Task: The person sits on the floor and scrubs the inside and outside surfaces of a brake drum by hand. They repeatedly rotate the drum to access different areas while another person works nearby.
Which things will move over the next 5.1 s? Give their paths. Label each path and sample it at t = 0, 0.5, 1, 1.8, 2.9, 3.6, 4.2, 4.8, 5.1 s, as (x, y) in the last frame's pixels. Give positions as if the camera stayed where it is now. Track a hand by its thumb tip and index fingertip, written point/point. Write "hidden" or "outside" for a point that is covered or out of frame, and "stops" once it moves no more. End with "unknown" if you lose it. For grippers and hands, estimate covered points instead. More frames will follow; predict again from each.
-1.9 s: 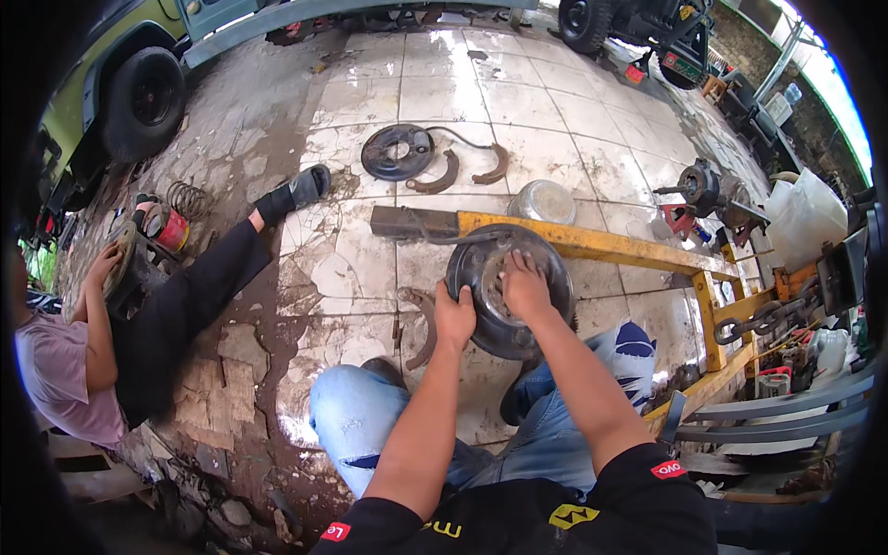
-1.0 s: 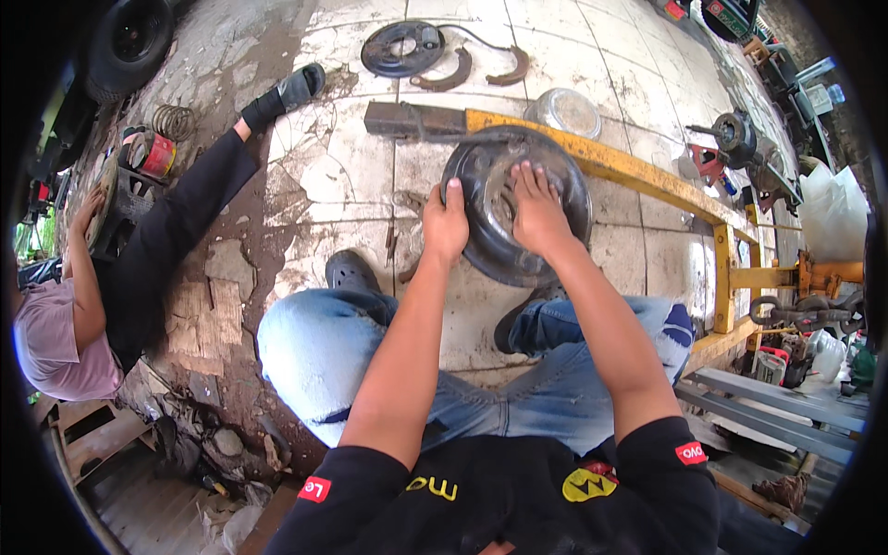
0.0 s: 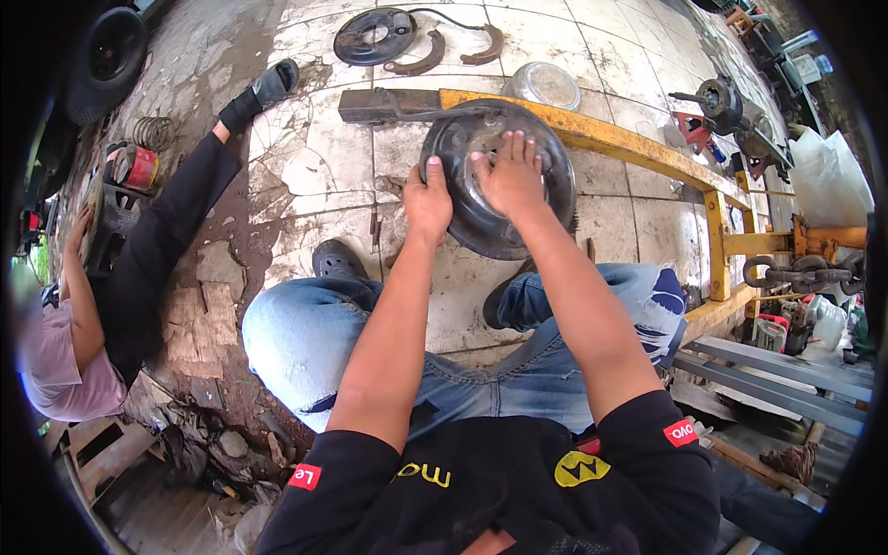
small gray-brown piece of sandpaper: hidden hidden hidden hidden (503, 158) (492, 182) (509, 202) stops
left hand: (435, 156)/(429, 165) (431, 157)/(435, 166) (429, 159)/(429, 167) (425, 159)/(422, 168) stops
right hand: (477, 156)/(510, 134) (471, 153)/(505, 131) (465, 164)/(500, 138) (456, 173)/(486, 142) (457, 193)/(470, 160) (473, 235)/(469, 196) (494, 245)/(498, 205) (485, 250)/(484, 208) unknown

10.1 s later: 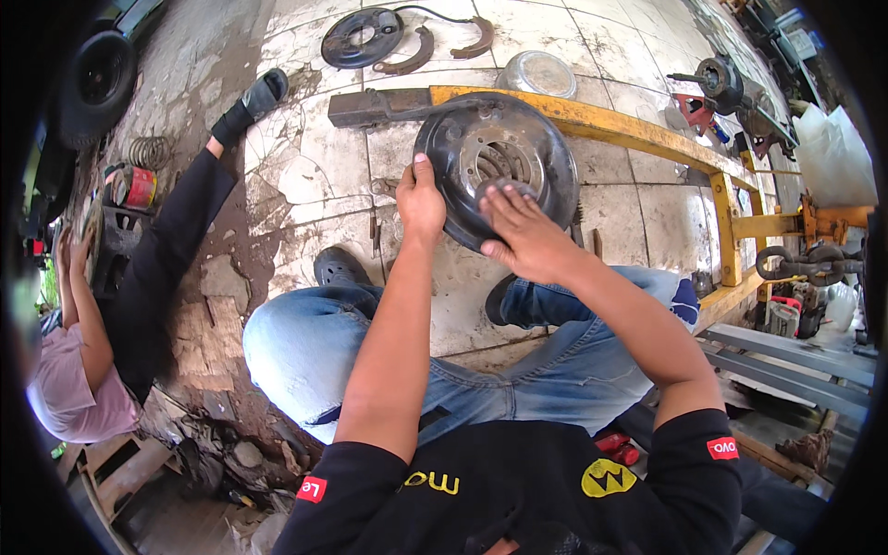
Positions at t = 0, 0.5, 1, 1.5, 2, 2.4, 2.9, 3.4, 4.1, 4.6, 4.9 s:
small gray-brown piece of sandpaper: (502, 193) (538, 190) (509, 194) (577, 159) (573, 155) (573, 152) (535, 153) (489, 140) (484, 139) hidden hidden
left hand: (417, 153)/(425, 161) (409, 154)/(417, 159) (405, 150)/(412, 156) (404, 146)/(411, 152) (394, 152)/(405, 156) (403, 153)/(410, 156) (411, 150)/(409, 157) (420, 150)/(420, 157) stops
right hand: (490, 248)/(488, 203) (496, 239)/(505, 195) (493, 239)/(491, 202) (576, 166)/(570, 161) (570, 161)/(563, 159) (570, 162)/(561, 160) (535, 168)/(533, 147) (491, 169)/(479, 130) (498, 166)/(476, 130) (503, 182)/(472, 137) (499, 180)/(470, 137)

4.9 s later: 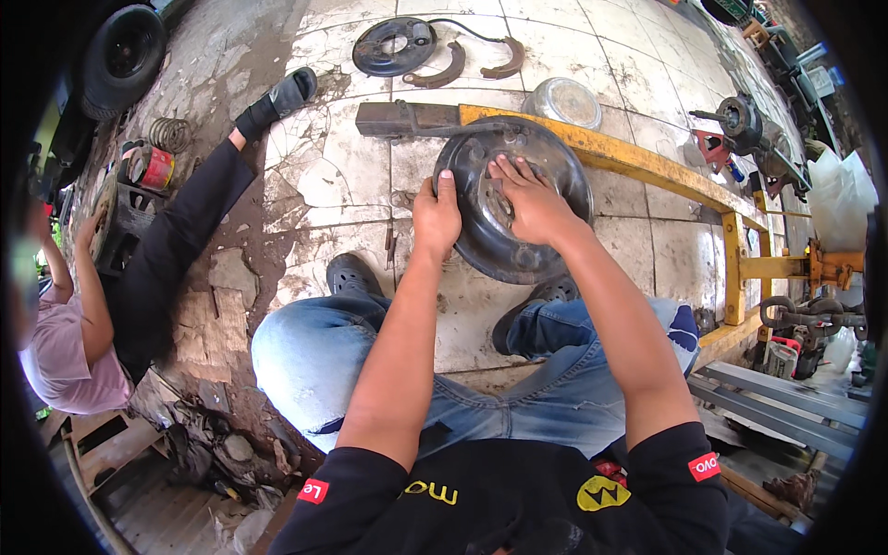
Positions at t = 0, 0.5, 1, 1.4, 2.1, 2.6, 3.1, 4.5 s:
small gray-brown piece of sandpaper: hidden hidden (515, 197) (536, 224) (556, 217) (552, 222) (555, 187) (550, 164)
right hand: (519, 208)/(495, 163) (512, 204)/(492, 165) (522, 233)/(494, 199) (541, 252)/(509, 221) (556, 259)/(524, 212) (538, 256)/(530, 210) (545, 219)/(540, 179) (509, 180)/(529, 154)

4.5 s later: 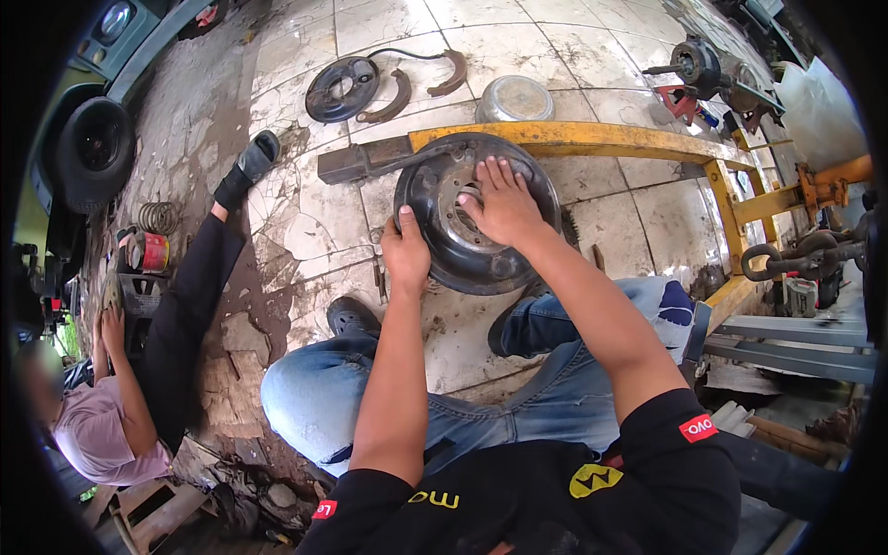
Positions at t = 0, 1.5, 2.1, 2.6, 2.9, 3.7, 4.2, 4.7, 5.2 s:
small gray-brown piece of sandpaper: (502, 169) (521, 226) (497, 234) (485, 234) (491, 232) (494, 181) (491, 172) hidden hidden
right hand: (465, 196)/(481, 165) (489, 270)/(495, 226) (479, 285)/(484, 238) (469, 284)/(476, 237) (478, 270)/(497, 224) (476, 205)/(499, 173) (453, 204)/(467, 170) (479, 184)/(488, 158) (457, 204)/(467, 173)

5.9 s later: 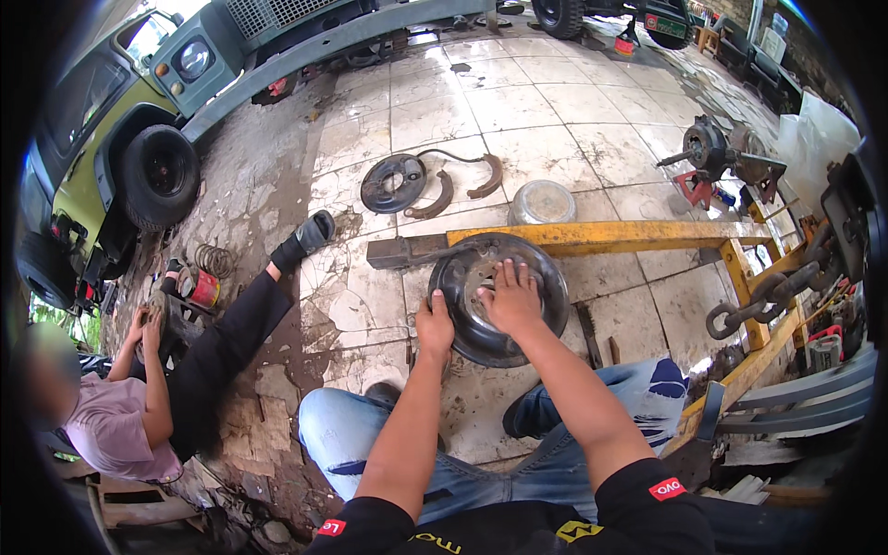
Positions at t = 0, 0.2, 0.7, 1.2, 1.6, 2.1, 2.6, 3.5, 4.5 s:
right hand: (480, 290)/(497, 265) (470, 293)/(482, 266) (475, 291)/(488, 267) (471, 296)/(479, 271) (467, 296)/(478, 272) (464, 304)/(471, 280) (469, 298)/(484, 273) (469, 303)/(491, 274) (484, 300)/(503, 271)

